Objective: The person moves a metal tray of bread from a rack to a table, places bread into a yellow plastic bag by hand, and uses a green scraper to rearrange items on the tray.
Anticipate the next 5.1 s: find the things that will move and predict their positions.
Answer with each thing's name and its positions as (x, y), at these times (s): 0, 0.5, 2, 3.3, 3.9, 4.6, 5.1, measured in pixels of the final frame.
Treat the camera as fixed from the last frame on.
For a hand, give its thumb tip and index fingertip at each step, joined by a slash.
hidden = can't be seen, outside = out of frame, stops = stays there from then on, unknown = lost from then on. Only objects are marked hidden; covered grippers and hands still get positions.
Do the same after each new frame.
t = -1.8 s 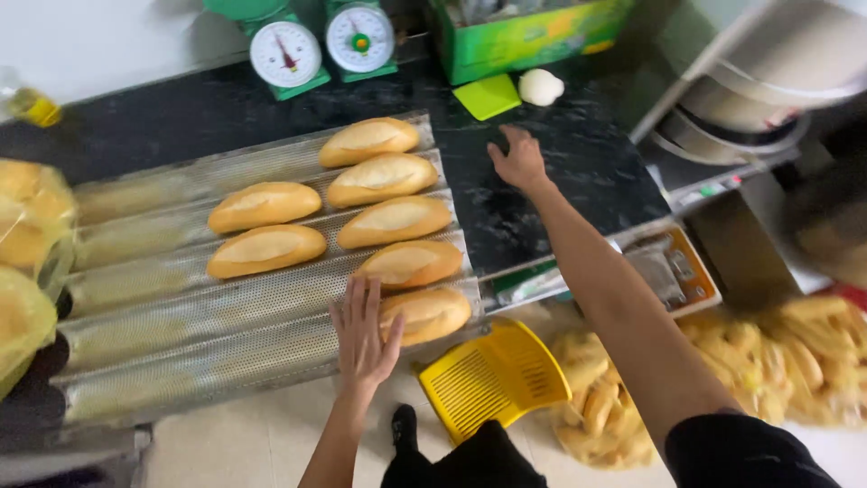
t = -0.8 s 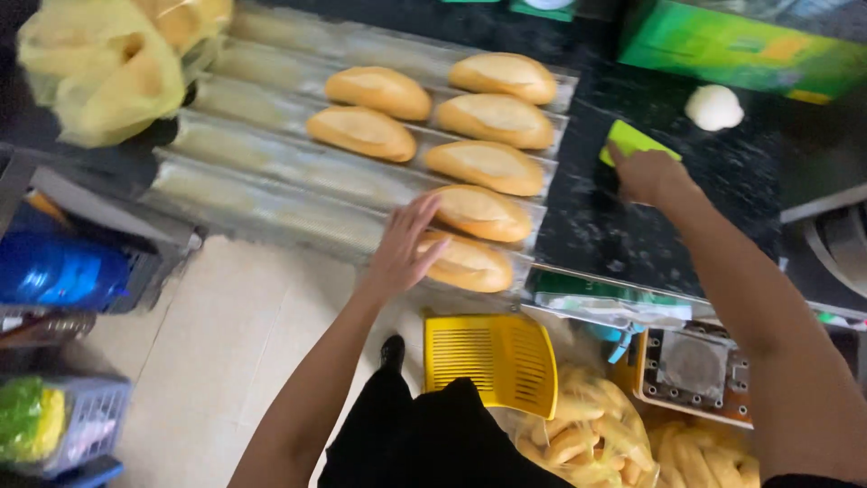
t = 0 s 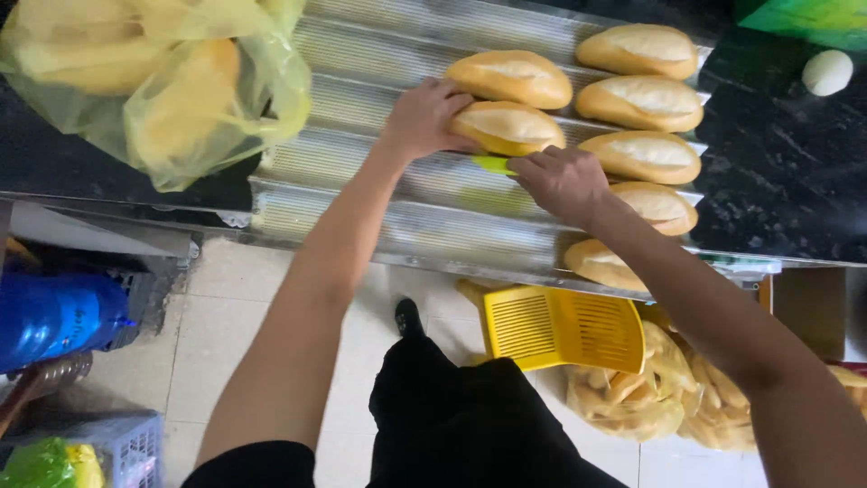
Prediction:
green plastic scraper: (496, 164) (491, 169) (545, 142) (555, 27) (523, 32) (534, 47) (563, 40)
bread roll: (509, 79) (509, 79) (509, 79) (525, 93) (520, 97) (518, 100) (450, 12)
left hand: (476, 152)/(471, 101) (483, 157)/(470, 115) (482, 175)/(466, 114) (489, 122)/(486, 69) (485, 125)/(479, 74) (487, 117)/(475, 75) (443, 52)/(419, 3)
right hand: (518, 179)/(517, 169) (510, 189)/(517, 181) (550, 165)/(553, 152) (555, 31)/(558, 10) (520, 65)/(524, 52) (534, 71)/(530, 58) (560, 57)/(567, 42)

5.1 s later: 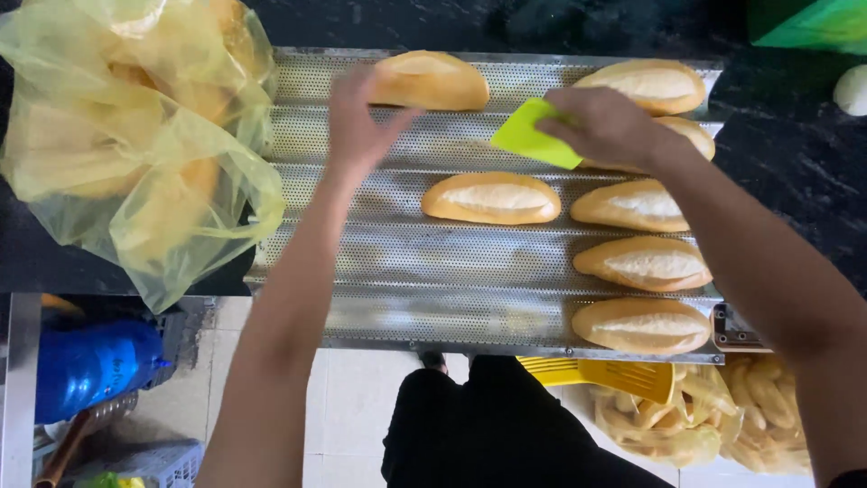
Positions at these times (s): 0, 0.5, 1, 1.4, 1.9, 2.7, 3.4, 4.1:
green plastic scraper: (536, 134) (503, 164) (645, 87) (793, 172) (762, 122) stops
bread roll: (425, 81) (453, 96) stops
bread roll: (490, 199) (516, 209) (510, 208) (487, 203) (463, 204) stops
bread roll: (642, 85) (642, 85) (642, 85) (642, 85) (647, 102) (620, 119) stops
bread roll: (681, 138) (681, 138) (681, 138) (681, 138) (681, 138) (652, 152) (595, 174) (595, 174)
left hand: (421, 124)/(391, 79) (492, 248)/(472, 183) (484, 236)/(463, 183) (465, 235)/(447, 178) (604, 193)/(593, 141) (582, 189)/(581, 126) (604, 242)/(612, 186) (586, 248)/(590, 195)
right hand: (544, 124)/(551, 105) (507, 171)/(513, 158) (666, 85)/(663, 95) (798, 167)/(839, 171) (642, 113)/(662, 80) (653, 182)/(671, 127) (659, 244)/(680, 189) (666, 249)/(682, 198)

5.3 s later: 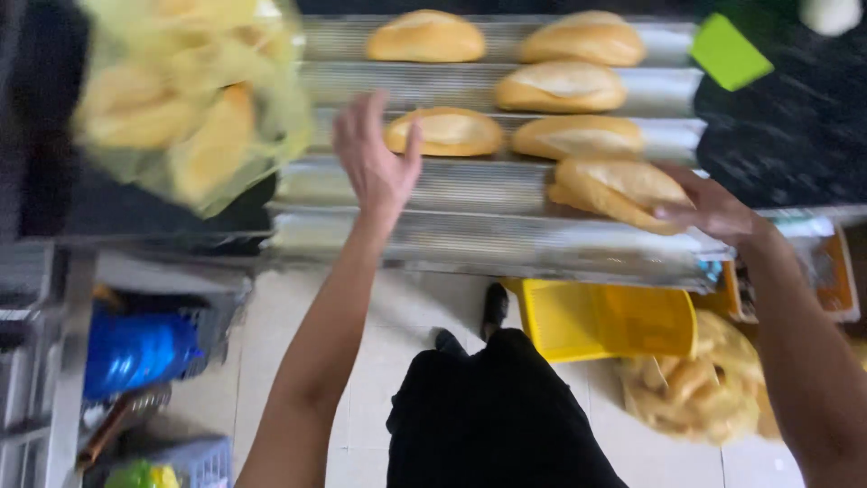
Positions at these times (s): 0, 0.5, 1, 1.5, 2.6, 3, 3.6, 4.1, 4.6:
yellow plastic bag of bread: (190, 102) (205, 99) (189, 102) (136, 100) (144, 103) (137, 86) (143, 89) (148, 91) (150, 104)
bread roll: (425, 38) (425, 38) (425, 38) (422, 62) (294, 48) hidden hidden hidden hidden
bread roll: (444, 133) (444, 133) (444, 133) (444, 133) (262, 81) hidden hidden hidden hidden
bread roll: (581, 41) (581, 41) (581, 41) (581, 41) (581, 41) (581, 41) (583, 71) (469, 147) (208, 60)
bread roll: (559, 87) (559, 87) (559, 87) (559, 87) (559, 87) (559, 87) (559, 87) (559, 87) (200, 90)
bread roll: (576, 192) (597, 177) (197, 103) hidden hidden hidden hidden hidden hidden
bread roll: (626, 191) (616, 218) (195, 73) hidden hidden hidden hidden hidden hidden
left hand: (421, 124)/(386, 95) (181, 79)/(200, 68) outside outside outside outside unknown
right hand: (654, 211)/(654, 160) (643, 222)/(638, 175) (236, 57)/(243, 76) (443, 93)/(462, 30) (352, 66)/(344, 70) (423, 34)/(432, 13) (613, 74)/(621, 75) (521, 141)/(509, 121) (294, 74)/(300, 61)

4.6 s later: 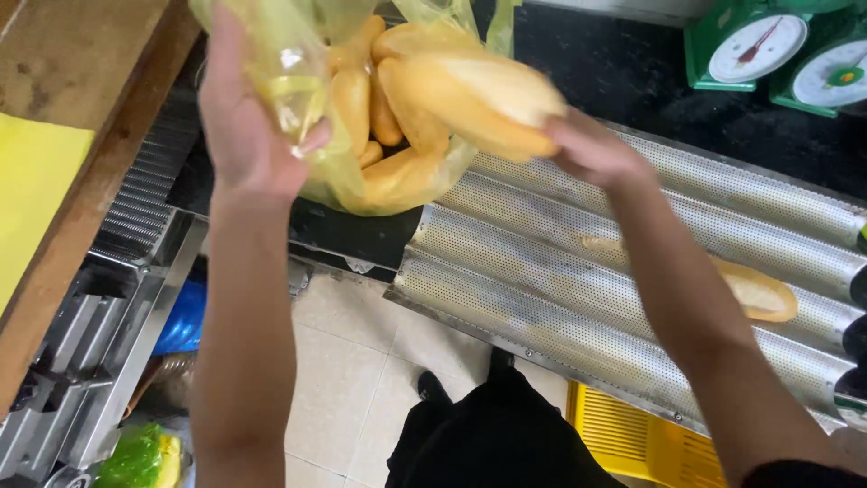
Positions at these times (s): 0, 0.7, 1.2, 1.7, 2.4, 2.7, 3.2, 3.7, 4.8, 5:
yellow plastic bag of bread: (373, 108) (344, 92) (317, 115) (307, 104) (361, 86) stops
bread roll: (752, 291) (700, 284) (570, 163) hidden hidden hidden hidden hidden hidden hidden
left hand: (208, 3)/(274, 13) (213, 65)/(217, 39) (97, 22)/(172, 11) (0, 20)/outside (164, 123)/(128, 114) (155, 263)/(88, 255) outside outside outside outside
right hand: (537, 127)/(519, 110) (704, 310)/(749, 272) (585, 200)/(620, 162) (428, 88)/(485, 59) (396, 41)/outside (208, 136)/(182, 120) outside outside outside outside/(374, 482)

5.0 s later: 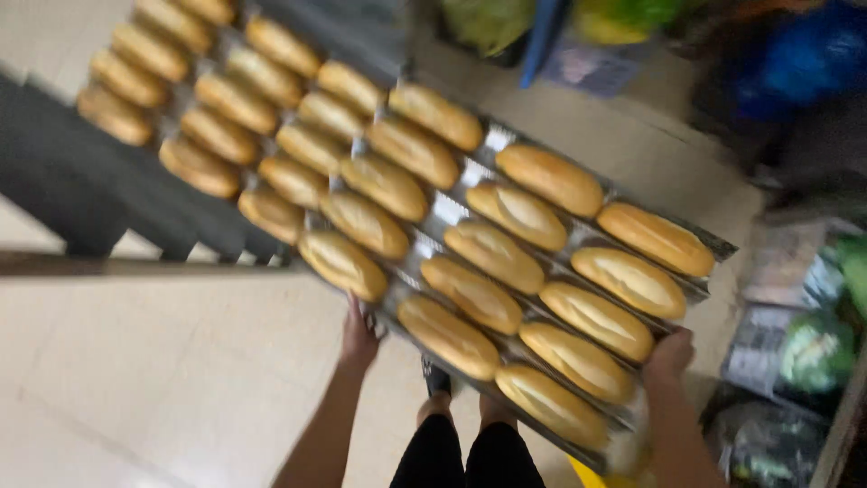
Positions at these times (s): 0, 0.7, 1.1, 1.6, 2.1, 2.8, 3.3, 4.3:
perforated metal tray of bread: (494, 264) outside outside outside outside stops
bread roll: (494, 256) (494, 256) (494, 256) (494, 256) outside outside outside outside
bread roll: (343, 264) (343, 264) (343, 264) (343, 264) (343, 264) outside outside outside
bread roll: (385, 186) (385, 186) (385, 186) (385, 186) (385, 186) (385, 186) (385, 186) outside
left hand: (349, 298)/(365, 292) outside/(758, 484) outside outside outside outside outside outside
right hand: (683, 328)/(664, 324) outside outside outside outside outside outside outside

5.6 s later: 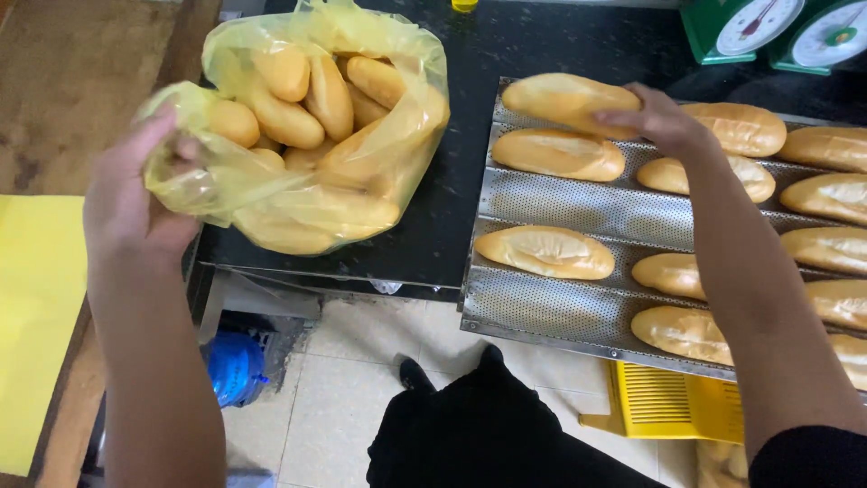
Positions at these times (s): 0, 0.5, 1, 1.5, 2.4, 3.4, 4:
yellow plastic bag of bread: (312, 133) (298, 134) (289, 136) (307, 142) (337, 127) (343, 149) (342, 166)
bread roll: (572, 103) (543, 179) (294, 87) hidden hidden hidden hidden
bread roll: (558, 155) (539, 136) (311, 133) hidden hidden hidden hidden
bread roll: (545, 252) (545, 252) (545, 252) (545, 252) (519, 254) (677, 207) (347, 164)
bread roll: (707, 178) (707, 178) (707, 178) (707, 178) (707, 178) (698, 195) (338, 108)
left hand: (161, 108)/(183, 92) (119, 108)/(151, 75) (32, 39)/(107, 8) outside/(97, 39) (180, 74)/(199, 80) (139, 96)/(199, 157) (94, 32)/(212, 68)
right hand: (599, 118)/(610, 107) (581, 186)/(577, 159) (341, 85)/(343, 41) (436, 85)/(438, 86) (545, 286)/(553, 231) (722, 213)/(717, 196) (377, 145)/(377, 91)

